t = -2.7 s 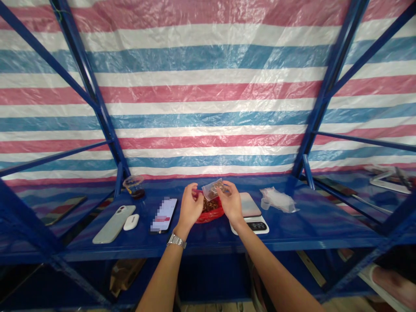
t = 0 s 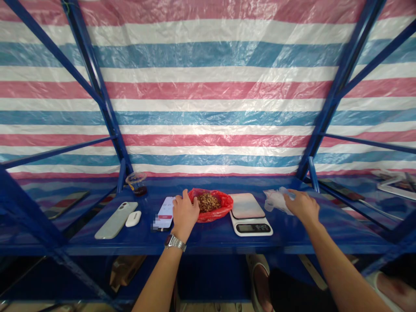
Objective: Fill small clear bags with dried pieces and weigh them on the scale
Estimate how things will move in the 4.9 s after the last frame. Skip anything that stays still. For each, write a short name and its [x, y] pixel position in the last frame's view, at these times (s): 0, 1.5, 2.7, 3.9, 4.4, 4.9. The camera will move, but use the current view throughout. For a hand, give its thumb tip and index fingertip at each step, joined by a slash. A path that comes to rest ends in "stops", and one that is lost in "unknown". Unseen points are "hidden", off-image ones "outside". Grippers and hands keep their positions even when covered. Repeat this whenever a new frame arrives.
red plastic bag of dried pieces: [211, 205] [208, 204] [207, 193] stops
small clear scoop cup: [269, 205] [269, 205] [269, 205] [269, 205] [268, 202] [230, 194]
left hand: [194, 196]/[187, 190] [195, 187]/[199, 185] [194, 192]/[196, 189] [188, 194]/[189, 186] [210, 202]/[213, 199] [220, 209]/[225, 208]
right hand: [287, 192]/[288, 187] [218, 189]/[218, 185] [218, 182]/[219, 177] [276, 182]/[274, 182] [268, 204]/[263, 196] [228, 196]/[219, 187]

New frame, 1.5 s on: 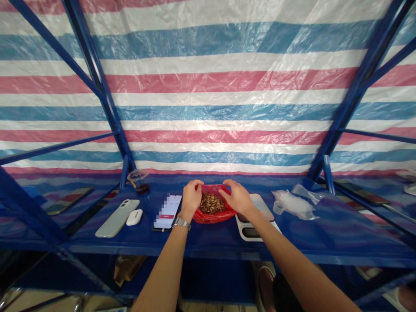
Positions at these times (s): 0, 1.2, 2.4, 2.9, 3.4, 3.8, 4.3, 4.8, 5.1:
red plastic bag of dried pieces: [212, 205] [211, 192] [210, 193] [211, 190] [211, 194] [211, 195] stops
small clear scoop cup: [278, 208] [278, 208] [278, 208] [278, 204] [236, 195] [229, 192] [222, 193] [215, 193] [215, 192]
left hand: [198, 186]/[203, 184] [197, 191]/[199, 188] [191, 194]/[192, 185] [214, 202]/[218, 199] [224, 211]/[230, 209] [204, 200]/[204, 194] [201, 190]/[195, 186] [196, 190]/[200, 189] [196, 190]/[199, 189]
right hand: [223, 189]/[223, 185] [222, 181]/[224, 175] [287, 182]/[284, 183] [277, 206]/[272, 198] [233, 197]/[224, 187] [231, 195]/[227, 192] [222, 191]/[216, 192] [219, 196]/[210, 193] [217, 197]/[208, 192]

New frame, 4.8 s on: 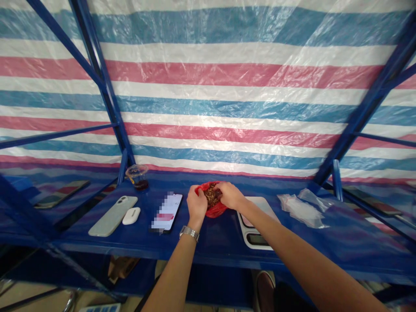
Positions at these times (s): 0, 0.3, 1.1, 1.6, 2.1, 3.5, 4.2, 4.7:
small clear zip bag: [315, 200] [315, 200] [315, 200] [309, 196] [238, 199] [198, 199] [209, 203] [210, 203]
red plastic bag of dried pieces: [212, 198] [212, 198] [220, 194] [217, 192] [216, 198] stops
left hand: [198, 190]/[202, 189] [198, 189]/[201, 189] [214, 197]/[216, 190] [225, 204]/[233, 201] [245, 202]/[239, 192] [204, 196]/[202, 197] [209, 203]/[211, 199] [215, 203]/[213, 199]
right hand: [222, 197]/[212, 194] [219, 198]/[210, 193] [237, 189]/[233, 179] [313, 199]/[307, 191] [252, 196]/[247, 189] [220, 201]/[213, 196] [218, 205]/[209, 198] [218, 203]/[209, 198]

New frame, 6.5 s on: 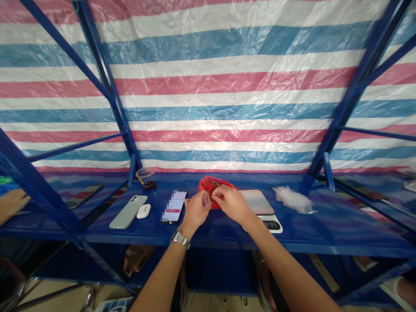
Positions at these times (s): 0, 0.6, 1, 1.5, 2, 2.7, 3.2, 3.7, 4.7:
small clear zip bag: [205, 199] [203, 201] [201, 197] [199, 201] [199, 198] [206, 196] [205, 197] [205, 196] [196, 196]
small clear scoop cup: [218, 192] [218, 191] [216, 196] [215, 196] [214, 196] [214, 193] [208, 192] [209, 190] [217, 194]
left hand: [209, 202]/[209, 199] [209, 202]/[207, 202] [206, 200]/[204, 198] [205, 198]/[203, 197] [204, 200]/[204, 197] [209, 198]/[210, 194] [209, 197]/[209, 192] [212, 197]/[210, 194] [201, 196]/[199, 195]
right hand: [214, 197]/[212, 200] [217, 191]/[217, 190] [222, 198]/[213, 194] unknown

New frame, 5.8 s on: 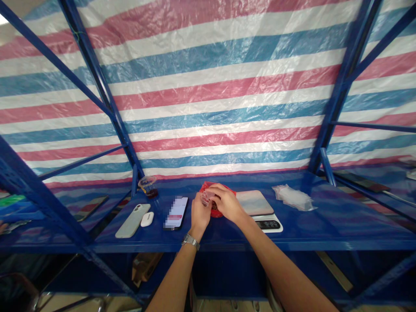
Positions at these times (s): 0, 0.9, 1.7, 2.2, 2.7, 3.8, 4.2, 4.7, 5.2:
small clear zip bag: [205, 200] [215, 196] [240, 201] [243, 203] [248, 197] [254, 200] stops
left hand: [210, 200]/[208, 198] [221, 198]/[211, 185] [238, 192]/[237, 194] [237, 193]/[237, 196] [231, 191]/[235, 189] [203, 197]/[204, 191] [197, 197]/[198, 191] [197, 192]/[195, 186] [203, 193]/[206, 187]
right hand: [214, 195]/[204, 192] [220, 193]/[217, 185] [240, 192]/[242, 183] [239, 194]/[240, 185] [249, 187]/[250, 182] [235, 194]/[234, 195] [227, 188]/[222, 185] [253, 178]/[247, 178] [263, 193]/[259, 192]

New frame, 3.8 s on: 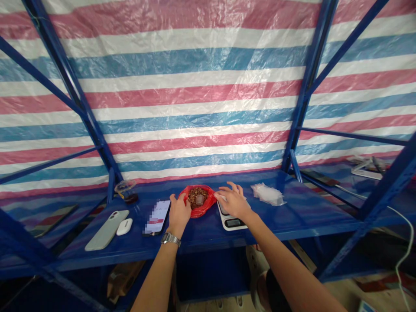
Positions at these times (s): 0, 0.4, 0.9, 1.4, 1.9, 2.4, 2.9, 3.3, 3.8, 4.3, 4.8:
small clear zip bag: [232, 200] [234, 201] [234, 201] [234, 201] [234, 201] [234, 202] [225, 195] [216, 193] [227, 178] [226, 184] [226, 184]
left hand: [185, 200]/[187, 194] [179, 199]/[181, 194] [179, 195]/[177, 188] [184, 195]/[188, 190] [200, 198]/[205, 195] [206, 199]/[212, 196] [221, 199]/[219, 194] [212, 192]/[210, 189] [185, 197]/[185, 192] [183, 208]/[187, 196] [179, 204]/[184, 197]
right hand: [216, 195]/[215, 196] [208, 189]/[204, 187] [232, 179]/[227, 179] [242, 192]/[239, 191] [240, 204]/[231, 192] [236, 201]/[229, 191] [221, 200]/[219, 182] [221, 187]/[220, 188] [228, 178]/[228, 179] [213, 190]/[206, 189] [213, 193]/[205, 195]

